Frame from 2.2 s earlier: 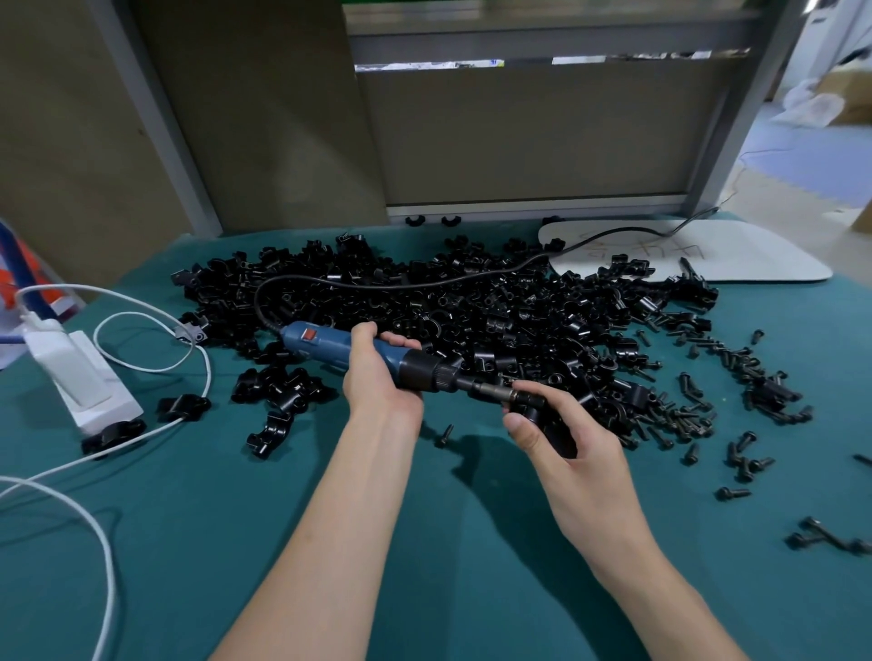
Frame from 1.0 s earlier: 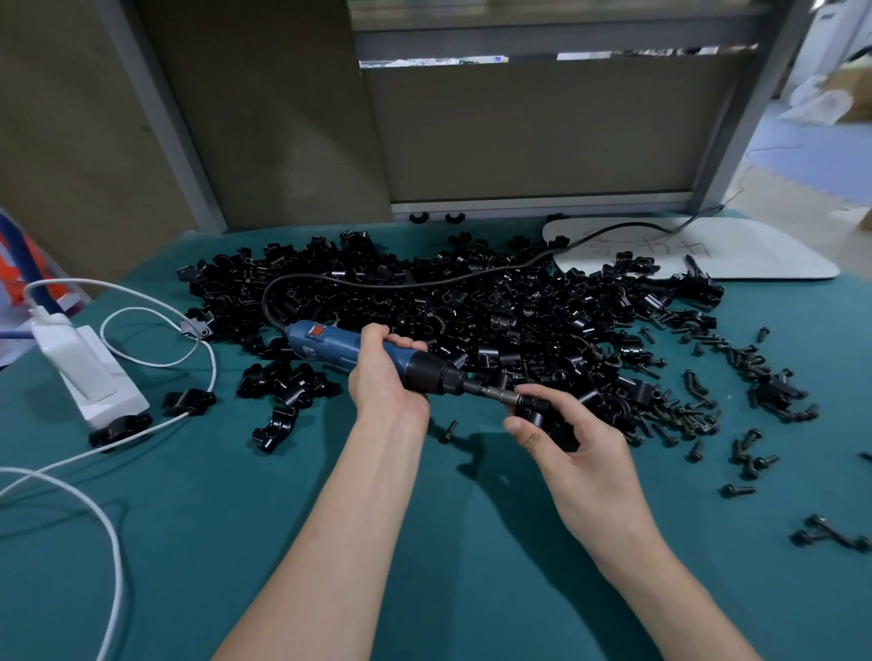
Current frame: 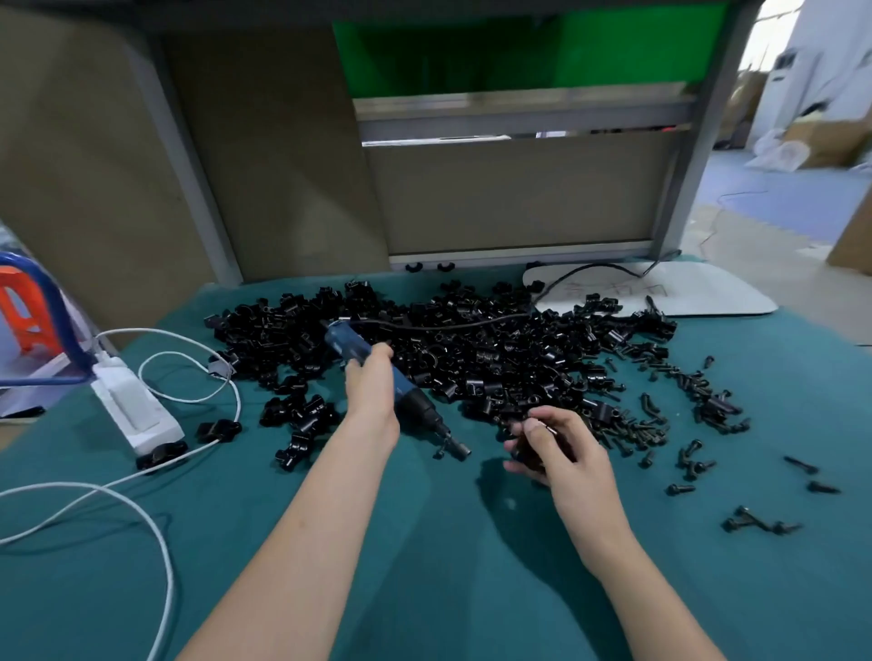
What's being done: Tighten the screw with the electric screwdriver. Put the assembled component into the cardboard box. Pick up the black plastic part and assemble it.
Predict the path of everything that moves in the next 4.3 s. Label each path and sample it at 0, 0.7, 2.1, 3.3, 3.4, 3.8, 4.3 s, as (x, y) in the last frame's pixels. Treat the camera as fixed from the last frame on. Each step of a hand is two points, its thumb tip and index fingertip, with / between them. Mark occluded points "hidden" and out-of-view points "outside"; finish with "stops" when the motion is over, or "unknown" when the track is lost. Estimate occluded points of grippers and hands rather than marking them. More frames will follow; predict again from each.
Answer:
blue electric screwdriver: (391, 383) (376, 404) stops
assembled black plastic clamp: (540, 446) (861, 505) hidden hidden hidden hidden hidden
left hand: (388, 351)/(374, 355) (836, 514)/(826, 490) (372, 447)/(312, 411) (301, 378)/(333, 408) (303, 377)/(338, 405) (310, 381)/(344, 402) (329, 378)/(357, 391)
right hand: (530, 422)/(523, 418) outside/(850, 480) (505, 427)/(546, 387) (515, 396)/(525, 373) (516, 402)/(540, 378) (514, 409)/(516, 400) (553, 380)/(550, 373)

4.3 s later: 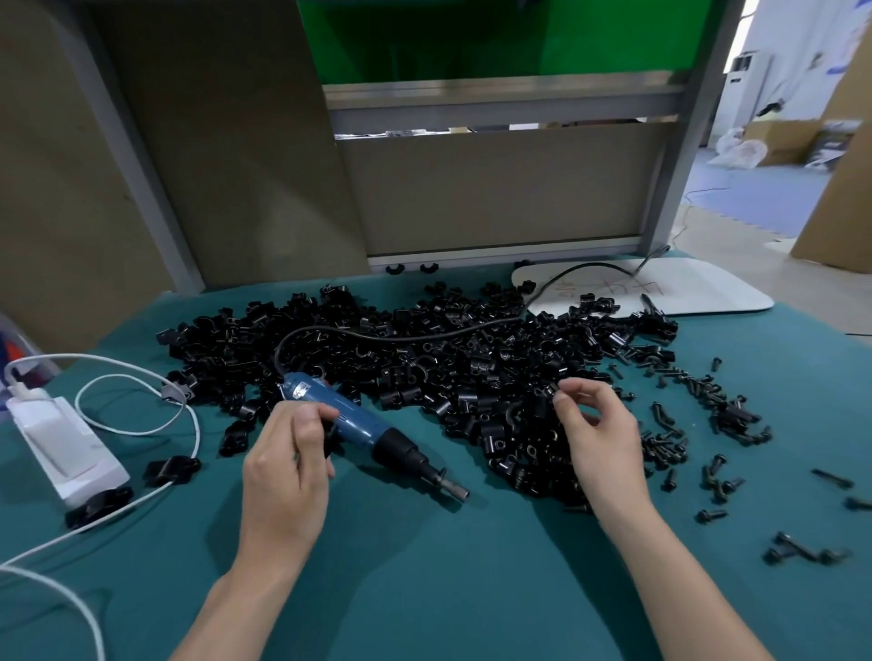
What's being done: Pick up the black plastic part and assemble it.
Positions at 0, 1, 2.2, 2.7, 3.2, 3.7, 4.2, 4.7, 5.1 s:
black plastic clamp half: hidden (376, 430) (186, 438) (189, 429) (215, 410) (426, 432) (458, 462) (465, 465) (459, 456)
black plastic clamp half: hidden hidden hidden hidden (400, 386) (498, 464) (480, 450) stops
left hand: (302, 406)/(338, 418) (391, 436)/(396, 405) (182, 445)/(182, 424) (180, 436)/(180, 417) (224, 404)/(210, 377) (432, 448)/(428, 401) (444, 476)/(469, 445) (465, 468)/(473, 446) (464, 476)/(458, 422)
right hand: (562, 392)/(559, 385) (558, 412)/(542, 396) (276, 374)/(271, 345) (206, 381)/(214, 367) (390, 352)/(380, 378) (502, 430)/(461, 431) (484, 440)/(459, 429) (475, 444)/(452, 435) (473, 447)/(451, 435)

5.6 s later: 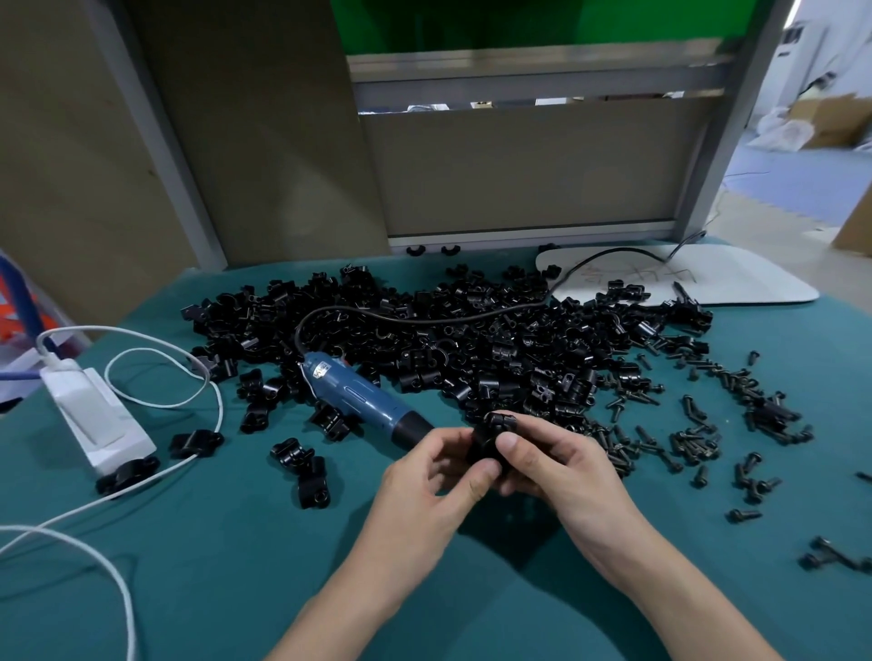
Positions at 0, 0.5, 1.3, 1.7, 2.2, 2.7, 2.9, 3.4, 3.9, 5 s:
black plastic clamp half: (484, 442) (480, 450) (482, 451) (486, 450) (561, 422) (779, 420) (755, 418) (630, 458) (579, 481) (577, 494)
black plastic clamp half: (500, 429) (497, 437) (497, 437) (501, 438) (579, 410) (797, 415) (773, 411) (655, 446) (609, 473) (606, 484)
dark metal screw: hidden hidden hidden hidden hidden hidden hidden (565, 424) (562, 451) (556, 465)
left hand: (499, 464)/(492, 436) (503, 471)/(500, 456) (501, 477)/(507, 459) (505, 479)/(510, 449) (494, 463)/(485, 419) (630, 395)/(614, 388) (607, 401)/(610, 380) (552, 426)/(563, 411) (543, 450)/(555, 438) (548, 452)/(554, 486)
right hand: (503, 430)/(481, 417) (500, 441)/(479, 419) (495, 448)/(481, 421) (495, 446)/(471, 426) (573, 404)/(548, 390) (820, 408)/(780, 399) (789, 404)/(745, 396) (634, 436)/(613, 423) (578, 476)/(567, 451) (571, 490)/(561, 460)

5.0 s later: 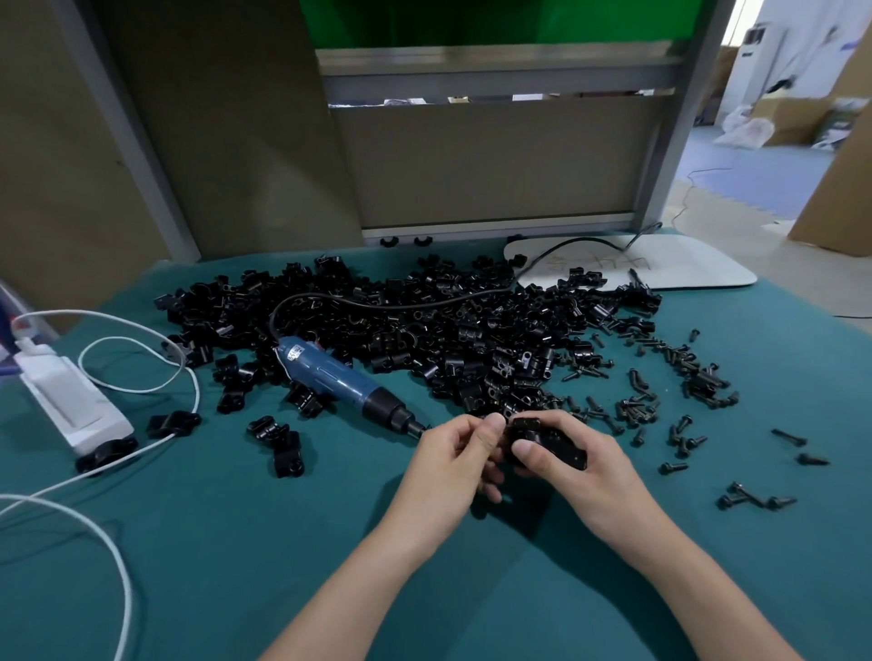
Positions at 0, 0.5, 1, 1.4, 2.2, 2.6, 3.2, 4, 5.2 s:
black plastic clamp half: (523, 448) (522, 451) (522, 452) (521, 452) (523, 453) (523, 453) (653, 398) (492, 403) (441, 416)
black plastic clamp half: (548, 439) (546, 441) (545, 442) (544, 442) (544, 444) (544, 446) (666, 391) (506, 394) (454, 402)
dark metal screw: hidden hidden hidden hidden hidden hidden hidden (439, 399) (425, 420)
left hand: (500, 414)/(506, 445) (501, 425)/(507, 442) (500, 427)/(506, 440) (502, 428)/(506, 440) (500, 425)/(504, 447) (498, 421)/(501, 452) (578, 360)/(576, 344) (428, 407)/(436, 393) (431, 420)/(431, 423)
right hand: (518, 445)/(510, 420) (516, 449)/(507, 424) (516, 450)/(506, 425) (513, 452)/(504, 427) (511, 453)/(504, 429) (511, 451)/(504, 428) (673, 380)/(654, 377) (515, 383)/(480, 376) (446, 399)/(429, 397)

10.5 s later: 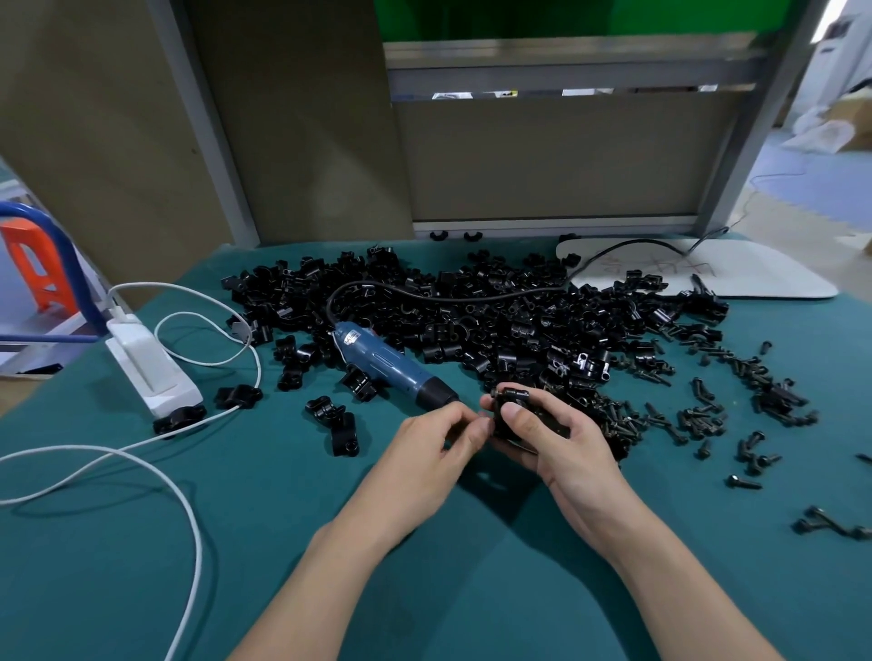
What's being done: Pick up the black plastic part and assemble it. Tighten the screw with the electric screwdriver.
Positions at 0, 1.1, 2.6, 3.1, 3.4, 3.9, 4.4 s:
blue electric screwdriver: (405, 376) (429, 339) (433, 322) (437, 321) (437, 322) (439, 322) (441, 331)
black plastic clamp half: (504, 420) (544, 390) (556, 386) (559, 385) (558, 386) (558, 386) (568, 380)
black plastic clamp half: (518, 403) (560, 377) (573, 376) (576, 373) (575, 374) (575, 375) (584, 373)
dark metal screw: (488, 417) (527, 392) (542, 386) (546, 386) (546, 387) (547, 388) hidden
left hand: (492, 419)/(490, 438) (439, 324)/(434, 328) (435, 290)/(429, 300) (445, 289)/(435, 302) (447, 298)/(435, 306) (449, 298)/(438, 306) (446, 305)/(434, 313)
right hand: (510, 405)/(495, 390) (556, 372)/(539, 368) (563, 369)/(556, 357) (567, 368)/(555, 358) (565, 368)/(554, 362) (566, 369)/(556, 361) (561, 363)/(556, 347)

